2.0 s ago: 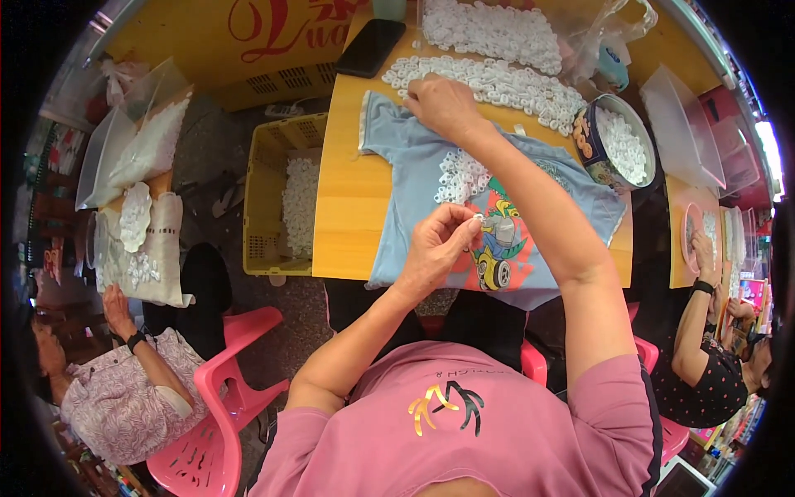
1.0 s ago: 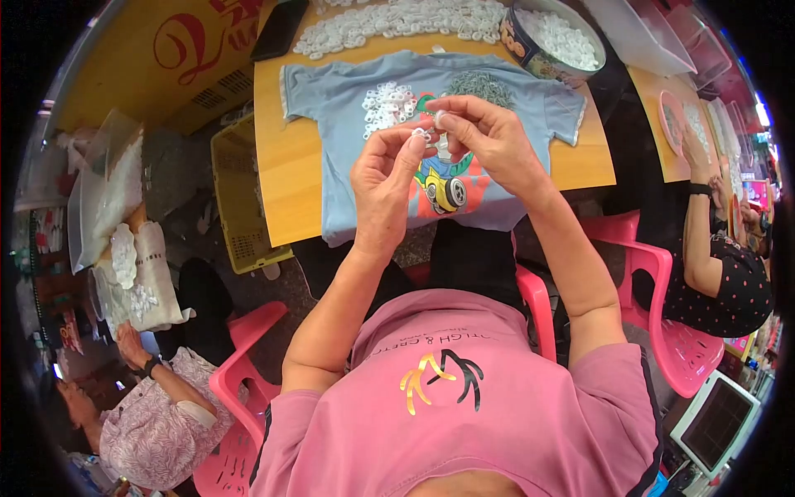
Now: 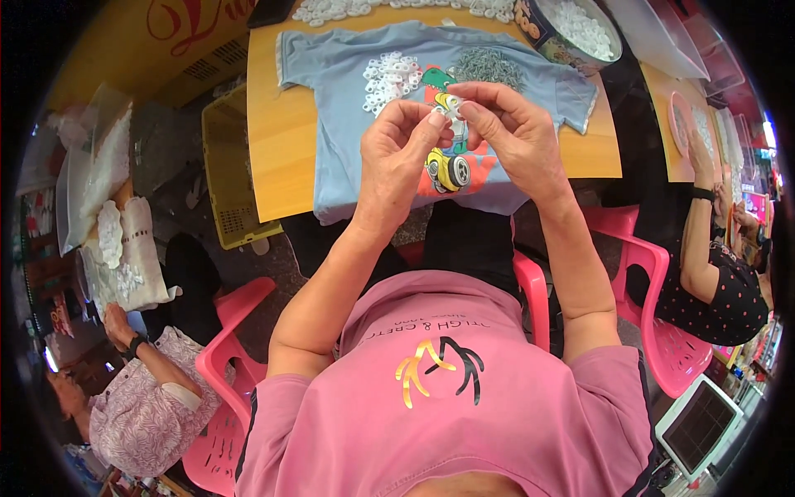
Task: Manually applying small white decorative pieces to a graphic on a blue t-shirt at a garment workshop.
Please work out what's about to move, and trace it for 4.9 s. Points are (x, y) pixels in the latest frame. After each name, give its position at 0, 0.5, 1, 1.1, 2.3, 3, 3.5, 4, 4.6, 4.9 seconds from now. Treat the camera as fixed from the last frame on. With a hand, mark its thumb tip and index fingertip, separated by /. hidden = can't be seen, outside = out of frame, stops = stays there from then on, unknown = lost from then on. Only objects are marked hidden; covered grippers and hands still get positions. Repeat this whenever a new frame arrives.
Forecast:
small white plastic insert: (440, 112) (440, 111) (429, 120) (421, 128) hidden hidden hidden hidden hidden hidden
white plastic ring shell: (455, 107) (447, 107) (431, 116) (421, 126) hidden hidden hidden hidden hidden hidden
small white plastic insert: hidden hidden hidden hidden hidden (409, 89) (446, 122) (465, 141) (463, 156) (462, 156)
left hand: (439, 114)/(439, 116) (440, 116)/(440, 119) (424, 124)/(437, 111) (422, 131)/(441, 112) (239, 130)/(224, 113) (394, 126)/(401, 111) (441, 132)/(439, 117) (458, 145)/(458, 142) (455, 155)/(455, 151) (455, 157)/(455, 151)
right hand: (467, 110)/(453, 92) (459, 113)/(445, 95) (445, 118)/(438, 73) (440, 125)/(434, 73) (460, 103)/(457, 95) (417, 82)/(421, 71) (457, 120)/(444, 116) (476, 147)/(466, 143) (528, 106)/(531, 102) (527, 101)/(530, 98)

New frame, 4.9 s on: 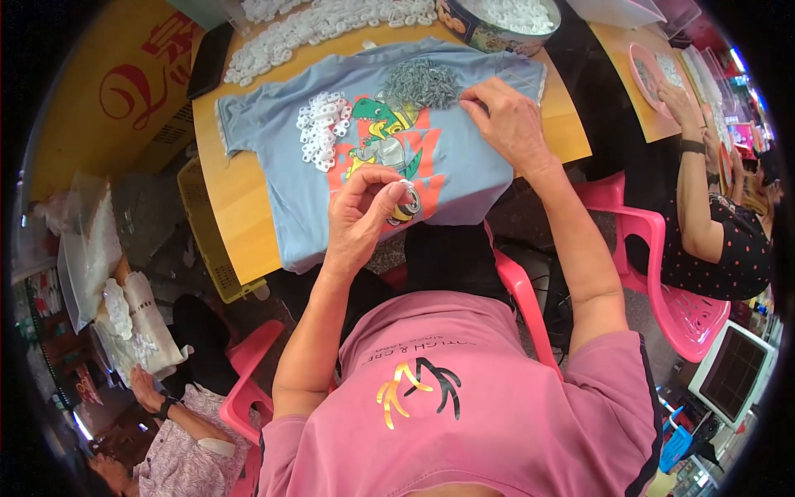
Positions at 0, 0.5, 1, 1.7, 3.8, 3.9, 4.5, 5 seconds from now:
small white plastic insert: (406, 184) (408, 184) (410, 185) (397, 174) (391, 160) stops
left hand: (398, 188)/(399, 180) (399, 188)/(400, 181) (402, 189)/(402, 183) (387, 177)/(390, 172) (388, 166)/(389, 165) (388, 166)/(390, 164) (389, 165)/(391, 166) (383, 162)/(387, 164)
right hand: (468, 103)/(472, 98) (473, 96)/(472, 89) (473, 96)/(475, 91) (481, 98)/(479, 95) (402, 149)/(397, 149) (403, 149)/(397, 148) (394, 156)/(397, 158) (398, 151)/(398, 145)

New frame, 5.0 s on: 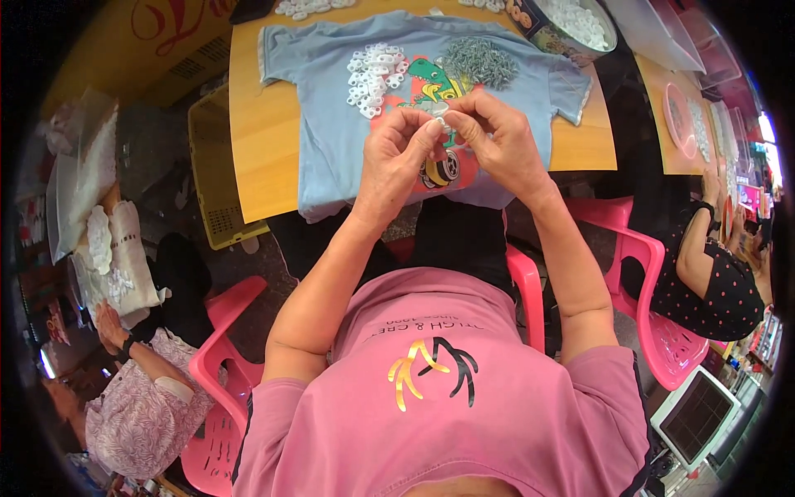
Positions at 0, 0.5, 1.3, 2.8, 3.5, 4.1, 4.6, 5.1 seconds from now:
small white plastic insert: (441, 121) (438, 124) (430, 123) (445, 131) (432, 120) (423, 114) (427, 119) (433, 123)
white plastic ring shell: hidden hidden hidden hidden (378, 22) (444, 110) (438, 109) (449, 111)
left hand: (435, 122)/(435, 126) (437, 131)/(438, 135) (425, 127)/(431, 132) (438, 139)/(444, 139) (426, 129)/(433, 129) (415, 120)/(425, 116) (420, 122)/(429, 119) (428, 128)/(436, 127)
right hand: (452, 116)/(451, 111) (446, 118)/(450, 121) (400, 81)/(403, 71) (312, 17)/(312, 19) (379, 18)/(368, 16) (459, 109)/(446, 102) (448, 107)/(439, 104) (455, 109)/(449, 103)

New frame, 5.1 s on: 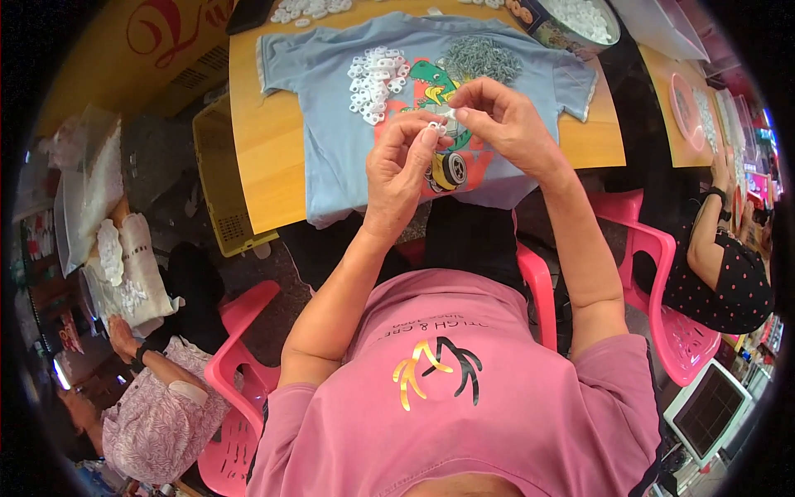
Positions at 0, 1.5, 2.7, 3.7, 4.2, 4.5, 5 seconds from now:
small white plastic insert: (436, 127) (444, 122) (433, 114) (455, 191) (423, 166) (250, 137) hidden
white plastic ring shell: (452, 113) (449, 112) (435, 110) (456, 188) (423, 165) (249, 135) hidden
left hand: (431, 132)/(439, 131) (440, 129)/(443, 130) (435, 121)/(439, 127) (466, 205)/(489, 194) (435, 176)/(460, 170) (266, 134)/(265, 111) (211, 167)/(198, 153)
right hand: (457, 111)/(452, 105) (465, 117)/(451, 100) (448, 121)/(443, 105) (483, 200)/(469, 123) (447, 172)/(437, 116) (432, 133)/(426, 103) (408, 90)/(406, 80)

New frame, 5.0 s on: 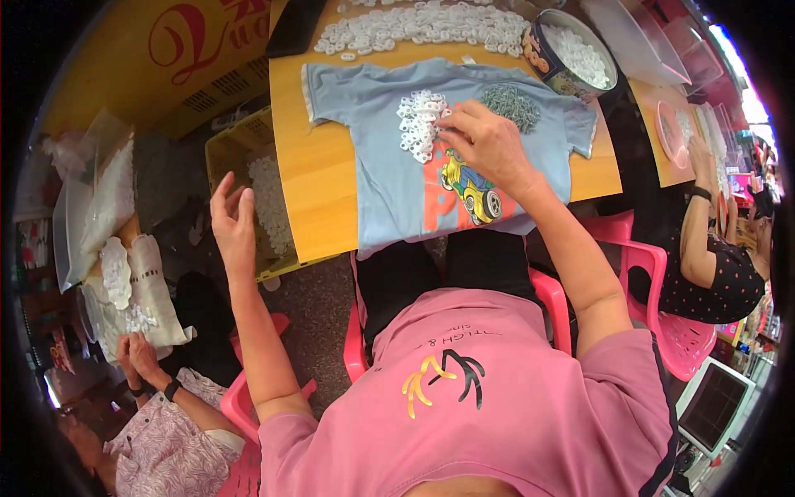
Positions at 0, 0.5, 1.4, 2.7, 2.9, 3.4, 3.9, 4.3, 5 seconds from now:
small white plastic insert: hidden (476, 125) (480, 167) (466, 159) (466, 158) stops
small metal spring: hidden hidden hidden (552, 131) (552, 131) (478, 147) (493, 147) (529, 141) (511, 148)
left hand: (246, 190)/(229, 175) (410, 167)/(411, 151) (475, 174)/(475, 166) (461, 164)/(463, 156) stops
right hand: (449, 132)/(447, 122) (484, 129)/(475, 130) (526, 154)/(526, 151) (562, 134)/(548, 121) (561, 136)/(544, 120) (490, 149)/(482, 142) (505, 146)/(487, 135) (538, 142)/(532, 131) (521, 153)/(510, 142)

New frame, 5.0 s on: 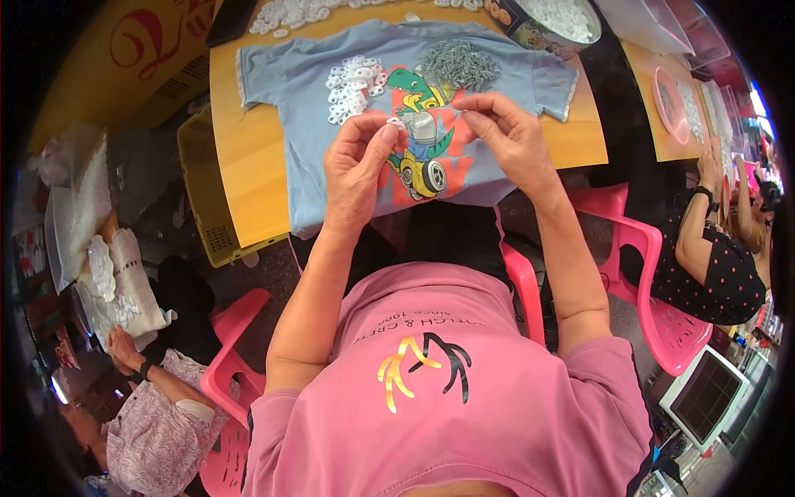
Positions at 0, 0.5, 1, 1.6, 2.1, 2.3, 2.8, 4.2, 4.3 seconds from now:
small metal spring: (458, 111) (407, 113) (400, 116) (398, 116) (400, 115) (405, 112) (403, 113) (395, 119) (394, 120)
right hand: (469, 116)/(458, 104) (423, 109)/(410, 102) (413, 109)/(404, 104) (405, 118)/(405, 112) (411, 115)/(412, 110) (414, 114)/(415, 107) (413, 116)/(416, 109) (408, 121)/(414, 110) (408, 122)/(414, 112)

